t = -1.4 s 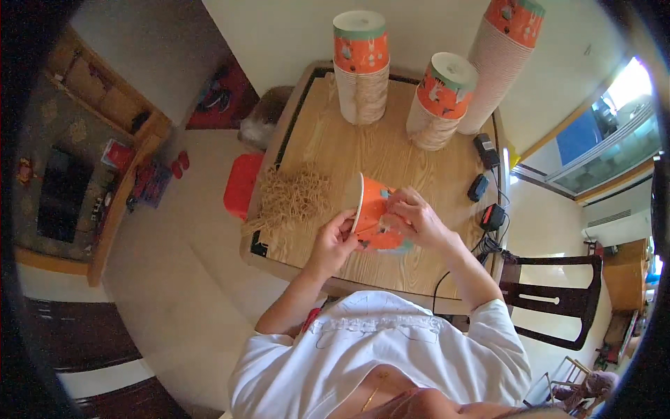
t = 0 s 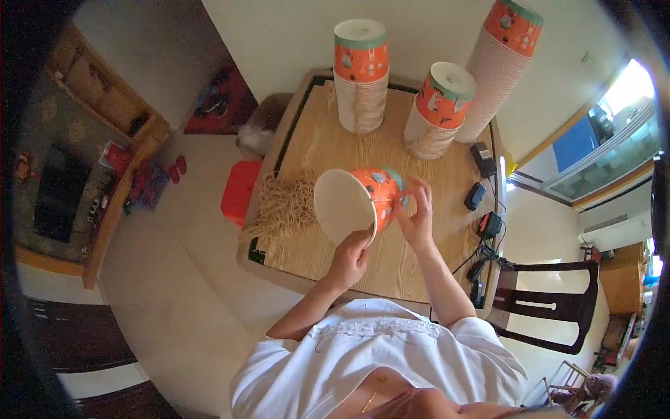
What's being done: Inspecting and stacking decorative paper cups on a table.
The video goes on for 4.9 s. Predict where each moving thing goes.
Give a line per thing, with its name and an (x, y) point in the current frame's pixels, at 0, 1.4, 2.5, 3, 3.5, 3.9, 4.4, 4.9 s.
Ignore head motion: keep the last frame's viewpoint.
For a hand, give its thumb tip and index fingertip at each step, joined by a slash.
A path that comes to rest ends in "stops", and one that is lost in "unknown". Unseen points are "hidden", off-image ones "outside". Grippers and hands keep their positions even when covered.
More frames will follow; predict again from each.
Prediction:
orange paper cup with green band: (358, 203) (369, 212) (382, 45) (360, 15) (356, 42) (357, 46) stops
left hand: (366, 248)/(371, 226) (359, 230)/(358, 211) (374, 87)/(367, 76) (355, 59)/(353, 57) (358, 91)/(355, 88) (359, 92)/(356, 90) (353, 98)/(353, 83) (346, 170)/(347, 160)
right hand: (394, 204)/(402, 191) (379, 221)/(378, 214) (418, 69)/(401, 38) (380, 21)/(358, 5) (376, 48)/(351, 38) (374, 56)/(349, 45) (373, 62)/(348, 48) (455, 101)/(453, 90)

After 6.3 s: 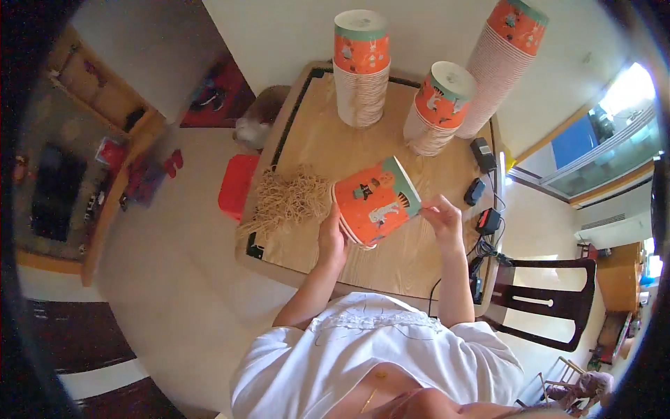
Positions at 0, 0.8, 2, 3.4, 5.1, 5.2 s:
orange paper cup with green band: hidden (335, 226) (338, 181) (350, 197) (360, 212) (360, 211)
orange paper cup with green band: (378, 200) (381, 206) (422, 201) stops
left hand: (331, 205)/(347, 200) (328, 215)/(335, 206) (323, 194)/(324, 184) (333, 221)/(342, 216) (343, 222)/(344, 220) (342, 222)/(343, 219)
right hand: (423, 212)/(422, 208) (431, 212)/(429, 208) (357, 219)/(354, 215) (360, 230)/(360, 221) (370, 229)/(372, 222) (370, 229)/(372, 222)

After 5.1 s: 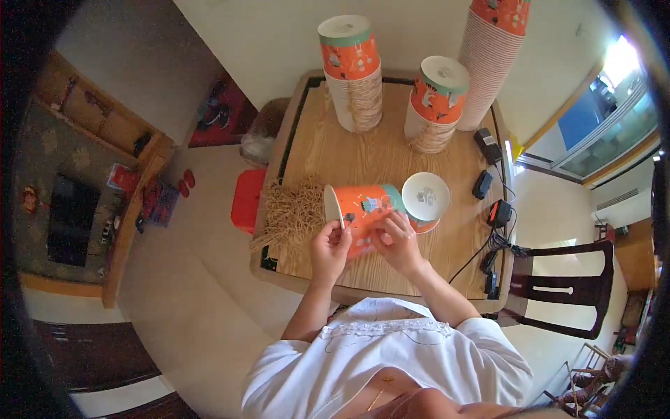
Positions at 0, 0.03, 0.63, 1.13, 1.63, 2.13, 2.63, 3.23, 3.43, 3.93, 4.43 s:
orange paper cup with green band: (363, 217) (363, 216) (364, 220) (371, 220) (355, 214) (362, 210) (362, 216) (359, 204) (357, 207) (345, 193) (357, 184)
left hand: (347, 229)/(348, 226) (346, 228)/(348, 226) (350, 231)/(350, 227) (352, 229)/(351, 230) (337, 223)/(335, 223) (349, 227)/(345, 218) (349, 225)/(346, 223) (352, 227)/(349, 226) (342, 224)/(339, 223) (300, 203)/(307, 197) (311, 209)/(317, 204)
right hand: (375, 234)/(376, 227) (375, 233)/(376, 226) (366, 234)/(369, 225) (370, 233)/(377, 223) (378, 225)/(385, 221) (366, 227)/(369, 221) (367, 226)/(367, 219) (367, 226)/(367, 218) (376, 213)/(380, 208) (385, 228)/(388, 219) (394, 193)/(386, 193)

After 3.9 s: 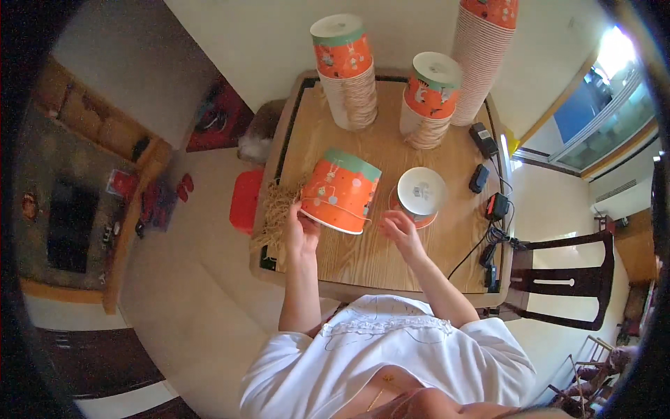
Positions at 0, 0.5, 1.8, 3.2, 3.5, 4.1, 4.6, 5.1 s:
orange paper cup with green band: (341, 191) (353, 182) (357, 4) (343, 44) stops
orange paper cup with green band: (418, 196) (418, 196) (418, 196) (418, 196) (418, 196) (417, 196) (401, 213) (410, 191)
left hand: (297, 201)/(304, 195) (307, 207)/(313, 201) (349, 79)/(341, 76) (339, 91)/(338, 78) (340, 96)/(341, 81) (345, 197)/(345, 188) (364, 238)/(365, 222) (358, 249)/(359, 246)
right hand: (382, 224)/(385, 215) (390, 189)/(382, 190) outside (358, 11)/(363, 16) (359, 11)/(362, 11) (415, 213)/(414, 199) (437, 199)/(439, 198) (452, 193)/(451, 193)

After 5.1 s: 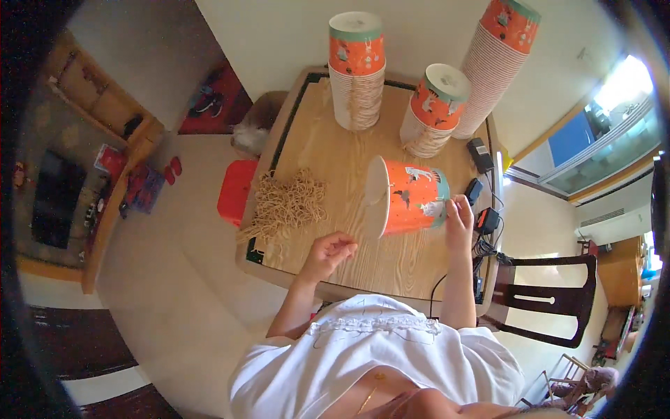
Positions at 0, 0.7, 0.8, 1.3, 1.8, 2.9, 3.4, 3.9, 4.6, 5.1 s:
orange paper cup with green band: (408, 197) (374, 186) (376, 187) (367, 204) (361, 217) (362, 207) (361, 175) (377, 128) (386, 8) (360, 25)
left hand: (354, 250)/(355, 247) (375, 249)/(372, 221) (354, 241)/(346, 215) (357, 217)/(357, 203) (359, 224)/(360, 213) (345, 215)/(345, 209) (333, 187)/(338, 183) (348, 169)/(348, 161) (341, 121)/(338, 114) (357, 85)/(353, 76)
right hand: (451, 203)/(450, 203) (406, 209)/(406, 211) (411, 205)/(411, 208) (368, 227)/(371, 219) (373, 221)/(372, 213) (376, 219)/(374, 212) (394, 189)/(409, 156) (420, 133)/(423, 115) (431, 12)/outside (397, 19)/(380, 6)

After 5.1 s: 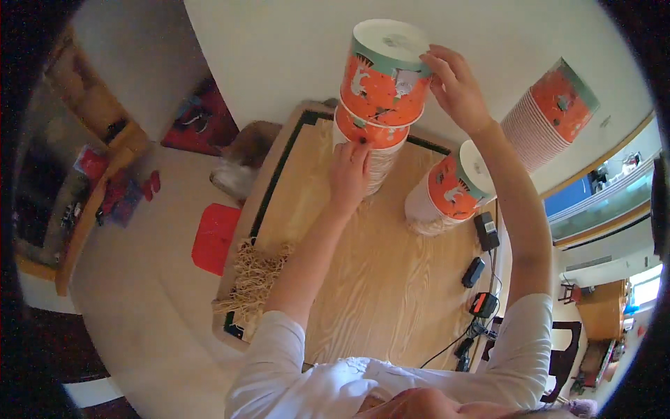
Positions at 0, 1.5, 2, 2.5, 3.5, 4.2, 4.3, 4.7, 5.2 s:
orange paper cup with green band: (387, 73) (384, 97) stops
nested orange paper cups: (461, 181) (461, 181) (461, 181) (461, 181) (459, 183) (482, 161) (498, 158) (427, 263) (352, 329)
left hand: (369, 155)/(366, 145) (355, 151)/(360, 142) (358, 147)/(361, 139) (356, 156)/(361, 146) (356, 187)/(364, 175) (375, 262)/(379, 256) (374, 265)/(377, 259) (355, 275)/(381, 260) (316, 340)/(326, 340)
right hand: (441, 79)/(427, 57) (427, 121)/(418, 96) (388, 145)/(385, 137) (386, 150)/(385, 142) (453, 173)/(457, 160) (508, 179)/(511, 173) (526, 182)/(530, 175) (475, 310)/(484, 306) (392, 335)/(390, 337)

